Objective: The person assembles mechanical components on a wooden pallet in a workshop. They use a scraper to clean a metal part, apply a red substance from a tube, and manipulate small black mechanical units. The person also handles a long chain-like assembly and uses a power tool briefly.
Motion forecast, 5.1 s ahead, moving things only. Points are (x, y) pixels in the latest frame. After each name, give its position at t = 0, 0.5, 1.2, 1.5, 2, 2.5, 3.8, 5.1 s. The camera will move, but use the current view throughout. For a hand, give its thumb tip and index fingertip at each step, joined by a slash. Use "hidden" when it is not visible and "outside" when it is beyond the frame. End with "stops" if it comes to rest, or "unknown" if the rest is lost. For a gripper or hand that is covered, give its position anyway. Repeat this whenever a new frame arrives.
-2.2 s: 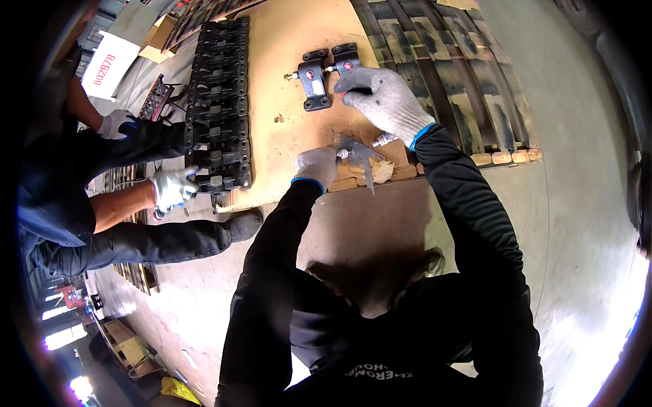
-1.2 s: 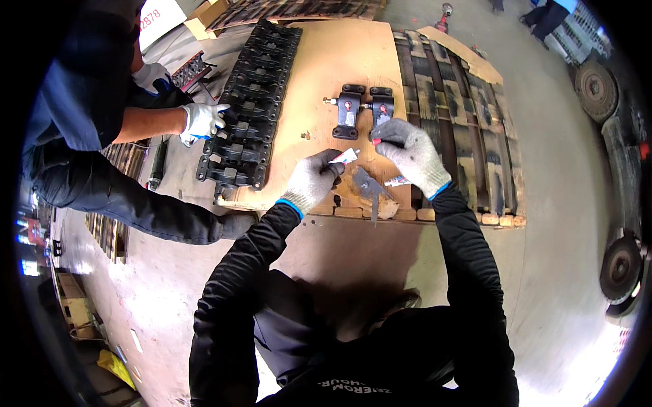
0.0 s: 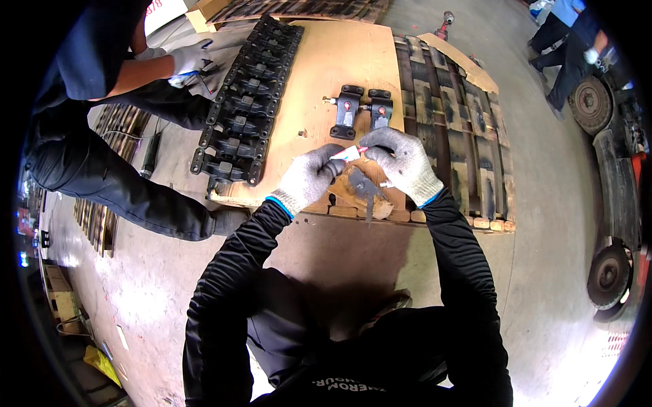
red and white adhesive tube: (346, 155) (350, 162) (352, 171) (352, 170) (359, 171) (358, 164) (361, 163) (378, 181)
small red tube cap: (363, 150) (364, 152) (368, 162) (367, 160) (375, 166) hidden hidden hidden
left hand: (342, 163)/(344, 158) (345, 161)/(352, 171) (342, 166)/(353, 184) (348, 167)/(354, 179) (353, 173)/(355, 177) (353, 168)/(355, 170) (346, 171)/(347, 162) (374, 190)/(373, 191)
right hand: (371, 153)/(366, 147) (370, 156)/(367, 145) (377, 166)/(372, 159) (376, 162)/(370, 157) (373, 157)/(377, 162) (374, 154)/(376, 160) (378, 153)/(376, 152) (387, 162)/(390, 181)

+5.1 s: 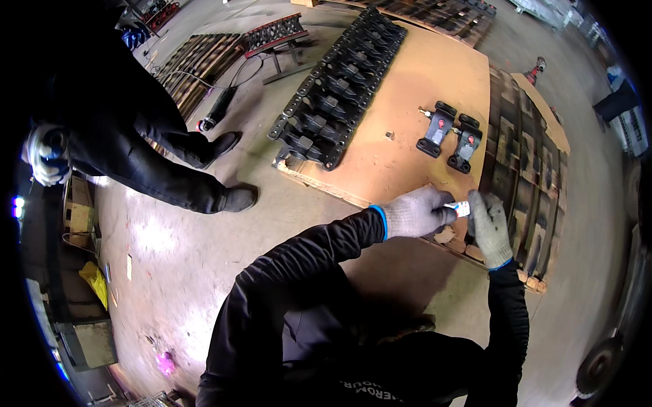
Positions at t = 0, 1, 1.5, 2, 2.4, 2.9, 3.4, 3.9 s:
red and white adhesive tube: (458, 209) (370, 260) hidden hidden hidden hidden hidden hidden
blue and white adhesive tube: hidden (458, 210) (438, 222) (437, 233) (431, 236) (433, 231) (426, 240) (425, 239)
small white tube cap: hidden (451, 208) (451, 220) (449, 224) (447, 227) (445, 231) (438, 241) (436, 241)
left hand: (454, 216)/(450, 216) (372, 261)/(368, 262) (432, 238)/(435, 224) (424, 242)/(431, 228) (427, 244)/(429, 240) (426, 240)/(431, 229) (420, 245)/(426, 238) (422, 246)/(423, 241)
right hand: (472, 194)/(468, 212) (464, 215)/(460, 197) (443, 227)/(448, 215) (450, 228)/(451, 248) (444, 236)/(447, 237) (447, 233)/(449, 240) (440, 243)/(441, 242) (439, 243)/(439, 241)

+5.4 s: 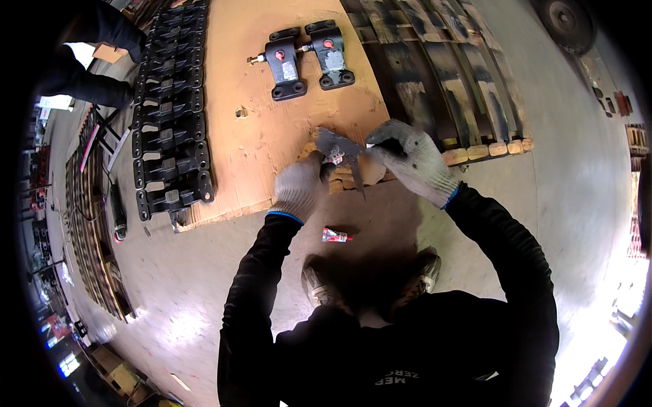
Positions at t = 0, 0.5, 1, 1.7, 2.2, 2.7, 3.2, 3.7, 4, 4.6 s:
blue and white adhesive tube: (334, 158) (332, 156) (334, 156) (337, 155) (329, 158) (321, 160) (331, 180) (334, 181) (326, 170) (333, 158)
small white tube cap: (369, 146) (370, 147) (372, 148) (374, 149) (377, 150) (377, 149) (357, 166) (354, 173) (365, 156) (372, 153)
left hand: (330, 164)/(318, 162) (327, 163)/(315, 158) (329, 163)/(316, 161) (329, 164)/(319, 161) (335, 156)/(329, 155) (312, 168)/(306, 162) (326, 189)/(331, 177) (331, 193)/(330, 178) (323, 179)/(318, 175) (326, 164)/(316, 162)
right hand: (376, 151)/(375, 144) (379, 152)/(378, 145) (378, 153)/(378, 146) (379, 155)/(378, 148) (384, 155)/(382, 149) (385, 154)/(384, 147) (366, 170)/(363, 161) (366, 176)/(356, 167) (373, 161)/(369, 153) (380, 161)/(377, 152)

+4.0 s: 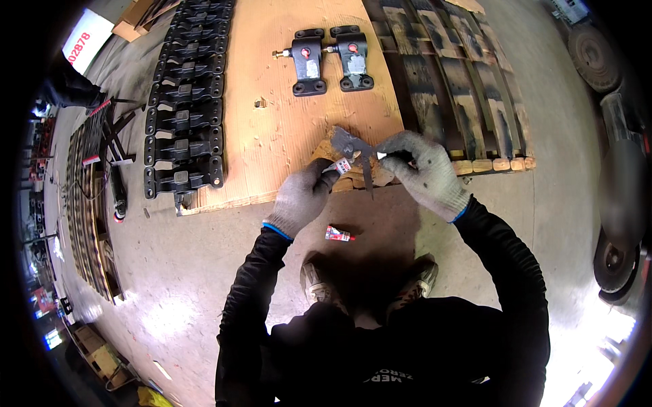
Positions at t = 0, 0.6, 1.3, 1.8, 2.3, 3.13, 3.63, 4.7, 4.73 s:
blue and white adhesive tube: (339, 167) (345, 158) (344, 157) (345, 162) (345, 166) (350, 178) (354, 190) (365, 215) (368, 213)
small white tube cap: (381, 156) (387, 154) (386, 155) (386, 155) (394, 152) (370, 174) (372, 186) hidden hidden
left hand: (336, 176)/(331, 171) (338, 162)/(329, 160) (338, 163)/(328, 160) (344, 159)/(338, 157) (332, 162)/(334, 154) (339, 183)/(342, 169) (344, 199)/(346, 186) (350, 224)/(355, 214) (349, 223)/(354, 212)
right hand: (388, 162)/(385, 153) (393, 163)/(391, 154) (393, 162)/(391, 154) (392, 162)/(390, 153) (399, 159)/(398, 151) (377, 179)/(372, 168) (382, 191)/(377, 180) (376, 213)/(379, 209) (378, 211)/(380, 211)

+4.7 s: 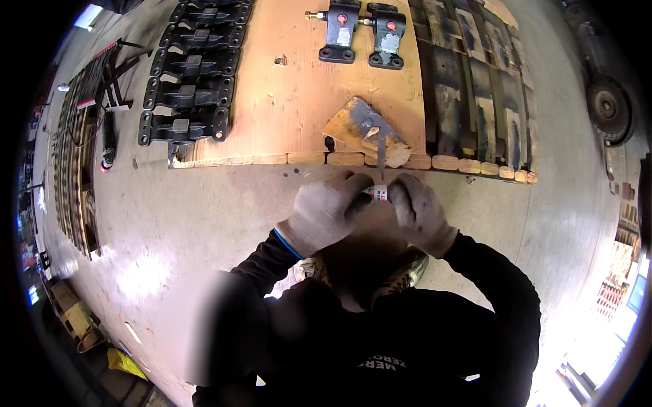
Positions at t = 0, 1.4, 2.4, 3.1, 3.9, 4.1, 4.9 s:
red and white adhesive tube: (336, 209) (336, 209) (336, 209) (341, 213) (376, 210) (380, 205) hidden
blue and white adhesive tube: (378, 192) (381, 221) (374, 223) (367, 225) (371, 210) (375, 207) (424, 214)
left hand: (358, 199)/(364, 189) (361, 226)/(369, 216) (365, 230)/(365, 219) (330, 217)/(341, 203) (373, 230)/(369, 212) (370, 230)/(371, 211) (325, 108)/(317, 88)
right hand: (389, 192)/(390, 192) (387, 221)/(390, 225) (381, 217)/(382, 222) (375, 231)/(378, 222) (374, 219)/(381, 213) (377, 219)/(383, 213) (421, 219)/(426, 212)

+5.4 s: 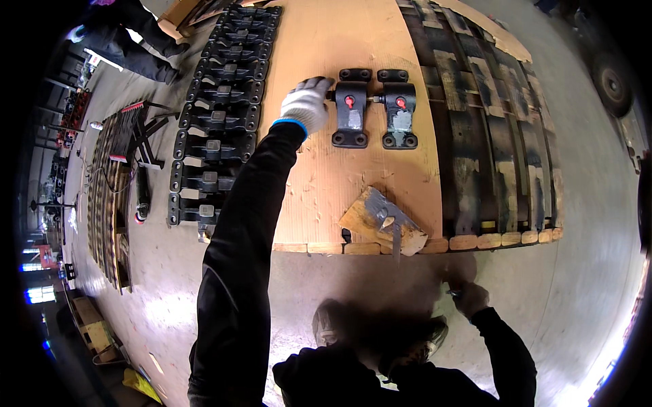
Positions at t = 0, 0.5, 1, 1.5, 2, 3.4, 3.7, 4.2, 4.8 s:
black metal mount with brass bolt and red plug: (351, 107) (339, 119) (328, 139) (328, 139) (325, 138) (317, 214) stops
cardboard scrap smeared with gray paste: (381, 222) (381, 222) (381, 222) (428, 228) (430, 232) (430, 232) (430, 232) (433, 230) (441, 242)
thin metal scraper blade: (396, 241) (396, 241) (404, 243) (453, 238) (464, 251) (449, 235) (450, 236) (444, 234) (458, 239)
left hand: (323, 105)/(326, 81) (327, 130)/(309, 115) (344, 212)/(321, 185) (400, 246)/(395, 217) (318, 155)/(305, 154) (392, 256)/(385, 234) (412, 265)/(404, 253) (414, 250)/(416, 265) (429, 264)/(432, 260)
right hand: (454, 297)/(461, 290) (423, 280)/(422, 275) (409, 256)/(403, 260) (453, 247)/(444, 245) (467, 266)/(462, 262) (452, 244)/(456, 240) (453, 242)/(457, 237) (450, 235)/(453, 233) (465, 243)/(465, 241)

